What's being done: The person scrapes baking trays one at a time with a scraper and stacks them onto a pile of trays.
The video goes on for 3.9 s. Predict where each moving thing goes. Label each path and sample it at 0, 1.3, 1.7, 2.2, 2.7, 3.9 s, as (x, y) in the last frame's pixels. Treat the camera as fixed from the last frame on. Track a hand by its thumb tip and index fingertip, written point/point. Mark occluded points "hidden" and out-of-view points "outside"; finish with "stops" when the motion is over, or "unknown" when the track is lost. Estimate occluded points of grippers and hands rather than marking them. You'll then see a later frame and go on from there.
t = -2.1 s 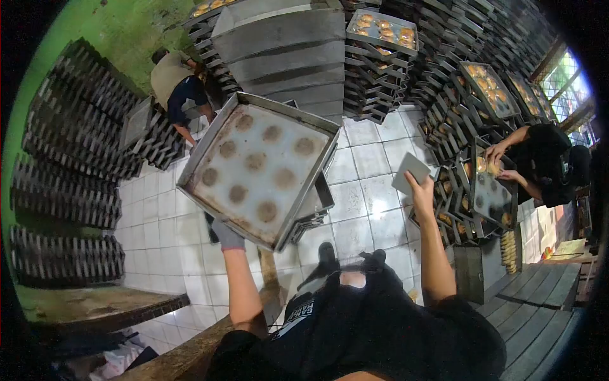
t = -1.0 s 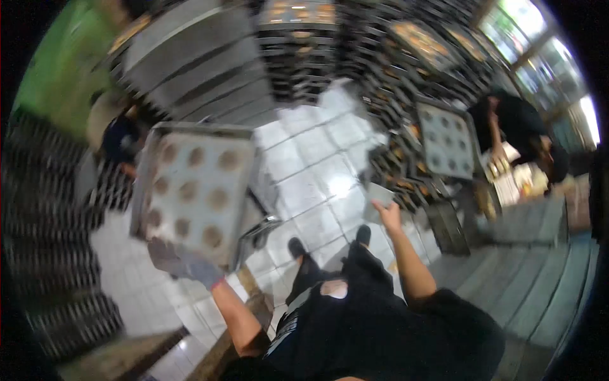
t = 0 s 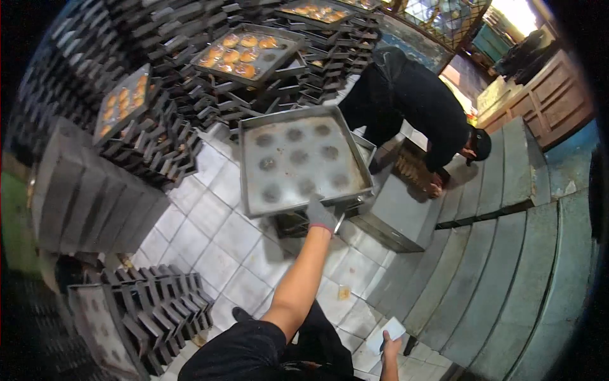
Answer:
flat gray scraper: (386, 335) (90, 345) (82, 346) (74, 347) (96, 333) (279, 310)
metal baking tray with gray spots: (301, 158) (99, 309) (121, 372) (84, 352) (91, 347) (99, 345)
left hand: (318, 191)/(326, 188) outside/(138, 380) outside outside (112, 376)/(109, 365) (195, 346)/(192, 335)
right hand: (386, 332)/(391, 329) (110, 353)/(90, 347) (87, 333)/(80, 319) (75, 351)/(72, 343) (97, 338)/(95, 329) (278, 317)/(285, 309)

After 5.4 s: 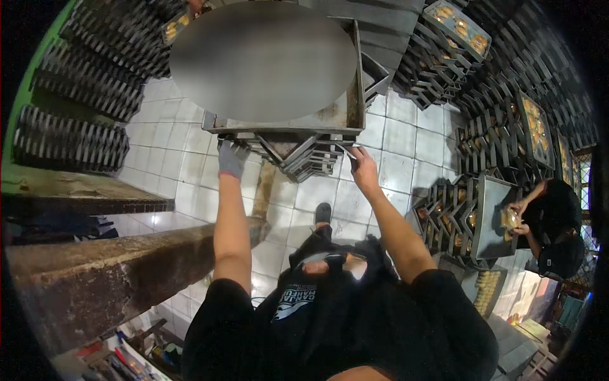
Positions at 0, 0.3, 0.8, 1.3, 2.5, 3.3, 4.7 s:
flat gray scraper: (346, 152) (340, 168) (423, 222) (442, 320) (412, 154) (543, 114) (531, 147)
metal baking tray with faint yellowish spots: (497, 217) (497, 217) (497, 217) (499, 224) (429, 77) (424, 48) (489, 110)
left hand: (225, 137)/(231, 134) (242, 163)/(251, 162) (399, 200)/(398, 199) (491, 224)/(487, 224) (382, 153)/(386, 158) (325, 178)/(327, 181) (437, 236)/(424, 209)
right hand: (353, 159)/(350, 150) (344, 172)/(340, 166) (424, 223)/(425, 221) (440, 319)/(440, 320) (423, 168)/(418, 151) (536, 135)/(542, 117) (526, 158)/(531, 147)

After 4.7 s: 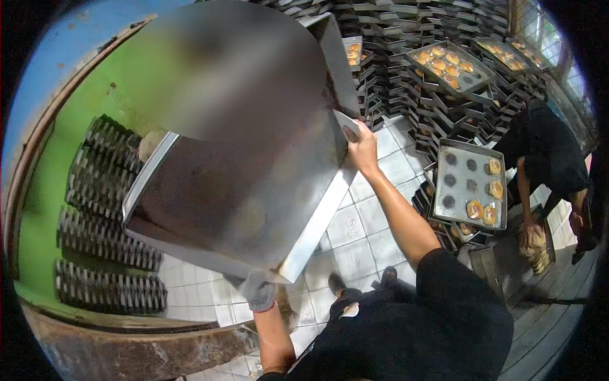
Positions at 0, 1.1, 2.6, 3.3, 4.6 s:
flat gray scraper: (346, 125) (263, 108) (228, 190) (398, 243) (384, 203)
metal baking tray with faint yellowish spots: (249, 167) (195, 155) (193, 204) (222, 174) hidden
metal baking tray with dark spots: (469, 186) (469, 186) (469, 186) (469, 186) (212, 161)
left hand: (254, 270)/(241, 258) (201, 233)/(178, 222) (175, 236)/(169, 233) (378, 185)/(381, 174) (178, 252)/(177, 245)
right hand: (352, 139)/(347, 124) (254, 112)/(259, 104) (224, 191)/(229, 190) (399, 236)/(406, 237) (380, 197)/(386, 191)

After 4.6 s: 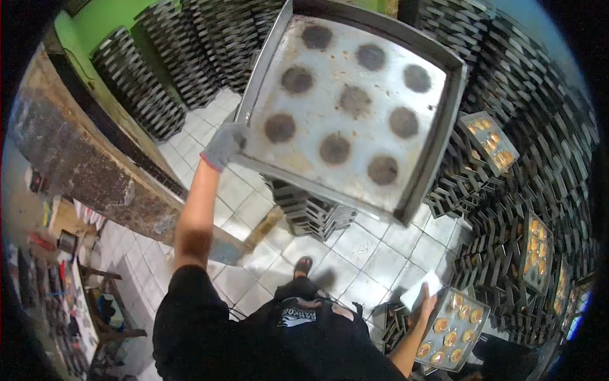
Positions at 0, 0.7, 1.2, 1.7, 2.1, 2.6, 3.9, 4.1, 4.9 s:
flat gray scraper: (421, 291) (322, 168) (329, 168) (316, 183) (312, 179) (311, 182) (380, 333) (389, 350) (368, 318)
metal baking tray with dark spots: (352, 103) (317, 119) (329, 122) stops
left hand: (244, 143)/(250, 135) (235, 108)/(238, 101) (219, 131)/(222, 128) (275, 191)/(279, 192) (255, 179)/(263, 178) (245, 143)/(248, 142) (301, 221)/(307, 224) (285, 221)/(301, 224) (309, 208)/(323, 210)
right hand: (425, 285)/(430, 283) (318, 167)/(326, 164) (327, 165)/(337, 157) (322, 196)/(322, 189) (316, 189)/(318, 185) (313, 190)/(316, 187) (383, 330)/(388, 333) (386, 351)/(392, 351) (362, 320)/(367, 320)

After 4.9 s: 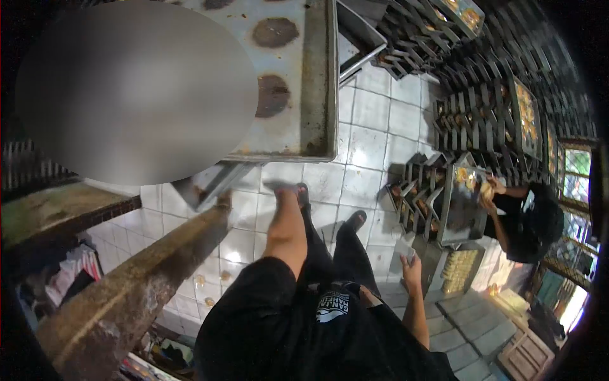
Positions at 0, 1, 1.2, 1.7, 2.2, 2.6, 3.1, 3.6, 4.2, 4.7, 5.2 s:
flat gray scraper: (404, 250) (411, 245) (414, 258) (414, 305) (471, 260) (420, 263) (487, 245) (461, 283) (511, 263) (514, 243) (556, 223)
metal baking tray with golden-brown spots: (466, 203) (466, 203) (466, 203) (466, 203) (472, 207) (478, 187) (451, 326) (402, 290) (467, 307) (456, 282) (467, 312)
left hand: (275, 161)/(293, 151) (312, 190)/(322, 190) (384, 204)/(383, 206) (453, 210)/(447, 208) (451, 211)/(450, 215) (399, 278)/(396, 276) (271, 376)/(266, 375) (299, 354)/(299, 352) (347, 360)/(348, 358) (321, 365)/(319, 359) (333, 371)/(311, 380)
right hand: (401, 256)/(404, 251) (407, 251)/(410, 252) (415, 256)/(419, 253) (415, 304)/(415, 303) (469, 268)/(474, 260) (423, 269)/(424, 262) (492, 250)/(500, 243) (464, 280)/(480, 271) (508, 255)/(530, 251) (517, 233)/(532, 232) (537, 229)/(556, 220)

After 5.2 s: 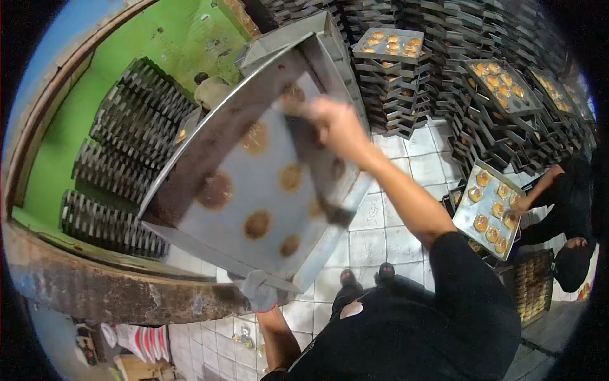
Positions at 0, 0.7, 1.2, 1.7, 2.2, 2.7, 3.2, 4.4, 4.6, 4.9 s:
flat gray scraper: (296, 112) (284, 165) (274, 138) (389, 129) (302, 103) (203, 90) (296, 128) (261, 116) (264, 111) (345, 193)
metal baking tray with golden-brown spots: (269, 171) (276, 177) (286, 178) (293, 143) (324, 96) (185, 128) (224, 138) stops
left hand: (257, 273)/(235, 260) (259, 265)/(235, 252) (277, 252)/(257, 237) (279, 226)/(254, 213) (280, 194)/(255, 177) (153, 178)/(155, 172) (186, 171)/(191, 168) (174, 191)/(168, 184) (194, 193)/(194, 190) (223, 202)/(224, 199)
right hand: (324, 124)/(305, 110) (306, 164)/(291, 155) (296, 144)/(282, 135) (385, 130)/(385, 126) (374, 82)/(371, 72) (198, 95)/(200, 85) (291, 127)/(298, 122) (258, 118)/(262, 113) (260, 114)/(263, 109) (342, 187)/(346, 190)

